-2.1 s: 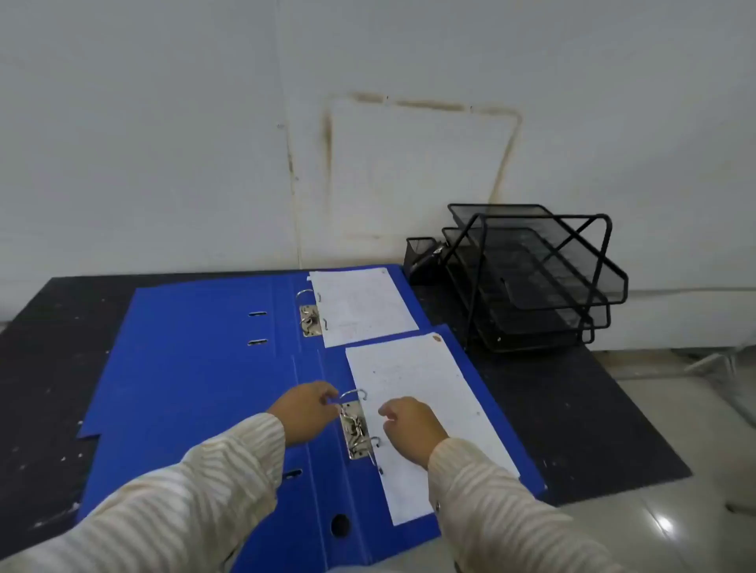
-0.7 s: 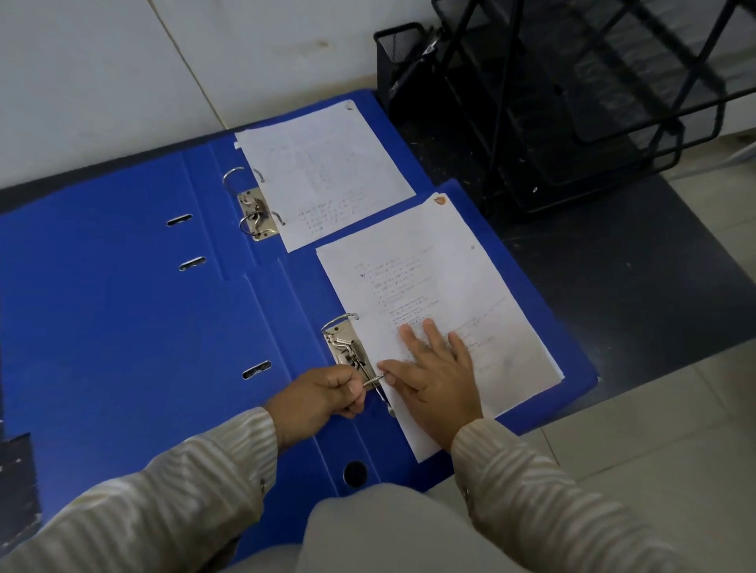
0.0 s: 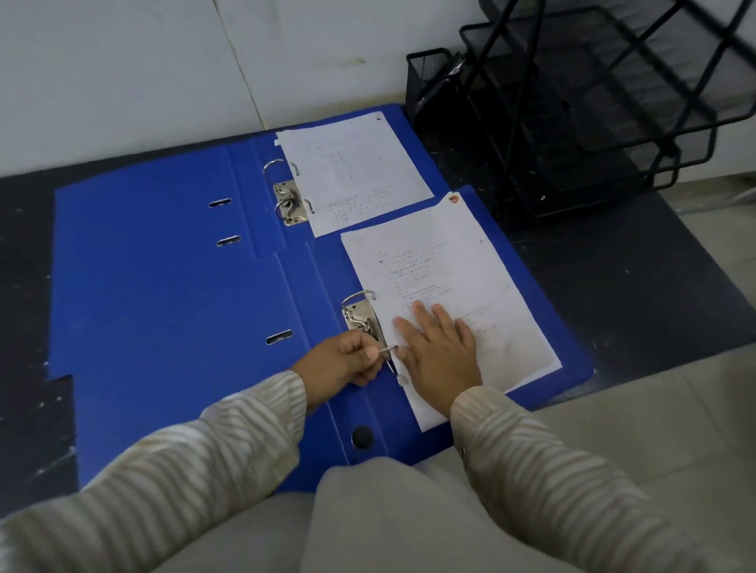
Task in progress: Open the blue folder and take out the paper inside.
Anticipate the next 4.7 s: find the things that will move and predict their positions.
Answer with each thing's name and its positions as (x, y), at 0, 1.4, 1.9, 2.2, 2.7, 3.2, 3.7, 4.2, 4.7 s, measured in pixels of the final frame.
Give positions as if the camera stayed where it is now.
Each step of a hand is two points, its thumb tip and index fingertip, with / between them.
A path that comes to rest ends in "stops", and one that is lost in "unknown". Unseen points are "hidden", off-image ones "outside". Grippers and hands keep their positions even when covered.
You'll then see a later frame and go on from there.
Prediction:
blue lever-arch folder with worn corners: (321, 348) (329, 362) (306, 373) (321, 371) (407, 331) (448, 311) (434, 314) (433, 313) (433, 322)
left hand: (377, 347)/(382, 356) (96, 503)/(74, 477) outside (49, 438)/(76, 337) (385, 344)/(350, 293) (395, 358)/(334, 336) (409, 362)/(326, 328) (373, 337)/(335, 311) (319, 286)/(314, 288)
right hand: (402, 344)/(400, 318) (275, 447)/(289, 399) (282, 425)/(301, 397) (313, 411)/(331, 380) (406, 356)/(367, 361) (559, 271)/(536, 243) (523, 316)/(540, 279) (433, 340)/(438, 300) (363, 296)/(361, 265)

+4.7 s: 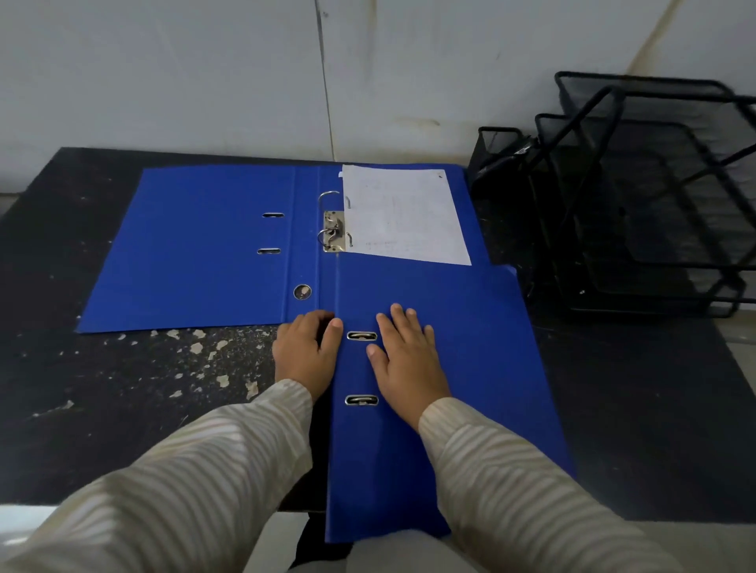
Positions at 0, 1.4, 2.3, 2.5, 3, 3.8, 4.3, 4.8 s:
left hand: (334, 318)/(330, 317) (337, 319)/(329, 319) (332, 343)/(332, 331) (336, 339)/(338, 334) (342, 305)/(334, 323) (342, 301)/(334, 319) (354, 317)/(334, 318) (381, 344)/(328, 313)
right hand: (372, 340)/(380, 308) (376, 341)/(379, 311) (372, 419)/(382, 380) (384, 401)/(380, 379) (381, 343)/(382, 322) (370, 393)/(389, 345) (367, 401)/(387, 345) (368, 400)/(389, 342)

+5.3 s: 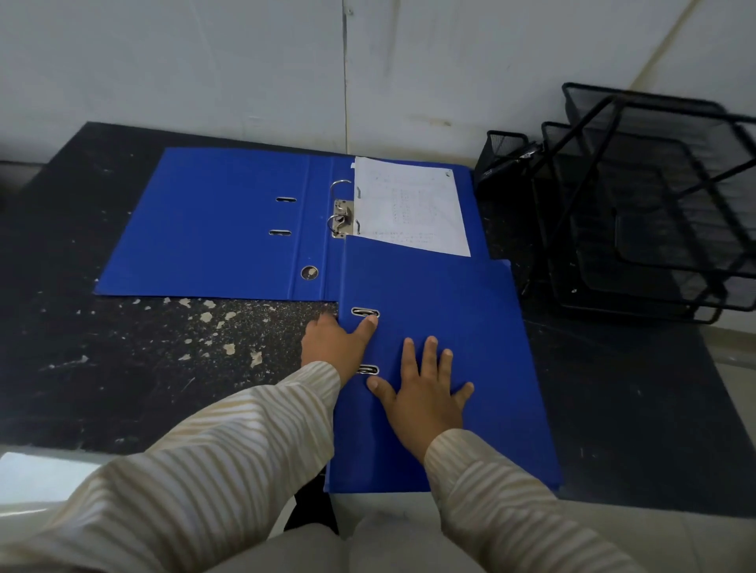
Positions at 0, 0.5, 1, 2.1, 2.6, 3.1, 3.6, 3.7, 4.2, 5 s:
blue lever-arch folder with worn corners: (435, 360) (434, 362) (448, 356) (397, 315) (407, 336) (287, 255) (128, 165) (90, 153) outside outside
left hand: (373, 315)/(342, 321) (376, 314)/(371, 318) (375, 318)/(360, 294) (295, 388)/(323, 301) (288, 414)/(345, 386) (207, 378)/(256, 335) (78, 309)/(129, 254) (62, 292)/(106, 239) outside/(9, 199) outside
right hand: (371, 374)/(411, 338) (375, 363)/(413, 328) (354, 355)/(406, 303) (280, 365)/(398, 333) (282, 408)/(413, 365) (210, 370)/(294, 283) (98, 300)/(139, 210) (60, 262)/(84, 188) outside/(6, 154) outside

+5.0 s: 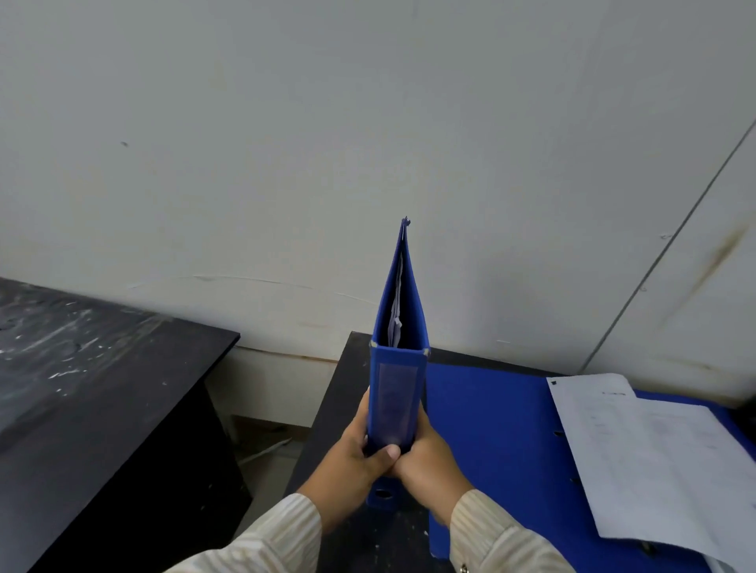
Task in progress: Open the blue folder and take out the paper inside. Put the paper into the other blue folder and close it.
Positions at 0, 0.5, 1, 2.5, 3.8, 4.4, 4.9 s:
blue lever-arch folder with worn corners: (398, 366) (398, 351) (399, 340) (395, 338) (379, 345) stops
left hand: (401, 449)/(389, 390) (386, 424)/(377, 367) (385, 407)/(373, 356) (383, 407)/(373, 355) (431, 478)/(401, 449) (597, 556)/(575, 555) (610, 539)/(600, 537)
right hand: (375, 435)/(388, 386) (377, 422)/(384, 375) (377, 412)/(384, 367) (371, 410)/(378, 365) (460, 477)/(454, 455) outside/(681, 516) (691, 546)/(664, 504)

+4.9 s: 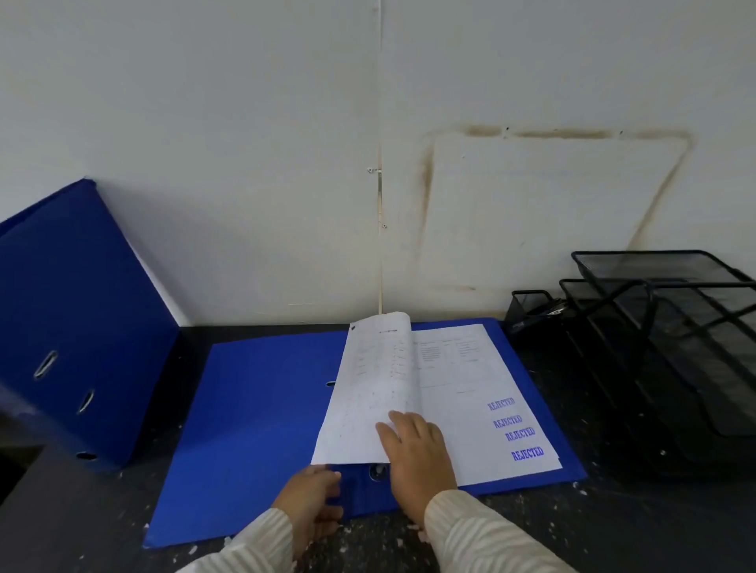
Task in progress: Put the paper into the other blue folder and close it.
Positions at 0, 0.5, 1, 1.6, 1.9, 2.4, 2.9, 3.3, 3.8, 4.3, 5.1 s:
white printed sheet with blue stamp: (371, 392) (467, 390) stops
left hand: (333, 474)/(333, 473) (378, 432)/(373, 419) (386, 403)/(386, 400) (388, 397)/(396, 405) (395, 399)/(402, 414) (394, 387)/(391, 381) (387, 360)/(396, 371) (387, 358)/(394, 375) (389, 359)/(395, 374) (382, 384)/(377, 368) (274, 467)/(266, 449)
right hand: (399, 460)/(381, 428) (494, 427)/(479, 456) (470, 418)/(451, 425) (413, 427)/(427, 397) (413, 425)/(425, 398) (429, 413)/(420, 396) (416, 380)/(409, 365) (415, 381)/(408, 366) (410, 390)/(408, 364) (420, 419)/(421, 395) (365, 481)/(367, 454)

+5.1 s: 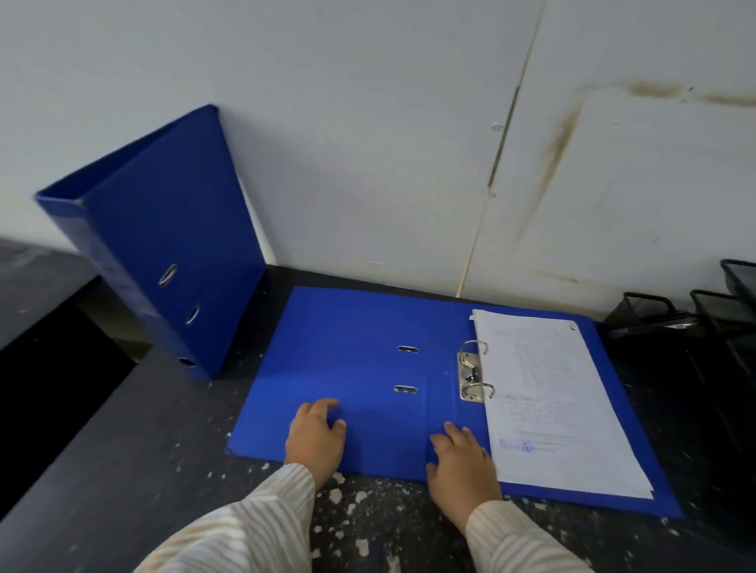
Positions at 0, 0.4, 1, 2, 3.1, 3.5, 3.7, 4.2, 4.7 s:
blue lever-arch folder: (439, 390) (439, 390) (438, 387) (474, 372) (504, 367) (525, 377) (518, 389) (504, 404) (504, 405)
left hand: (339, 416)/(332, 397) (273, 429)/(241, 411) (248, 406)/(236, 406) (354, 323)/(373, 311) (506, 463)/(515, 375) (470, 404)/(448, 372) (466, 400)/(428, 363) (470, 422)/(423, 367) (446, 372)/(438, 355)
right hand: (426, 453)/(429, 426) (422, 456)/(427, 433) (420, 452)/(428, 428) (376, 335)/(372, 323) (585, 350)/(568, 298) (646, 388)/(630, 342) (633, 418)/(631, 384) (589, 465)/(613, 441) (508, 419)/(515, 386)

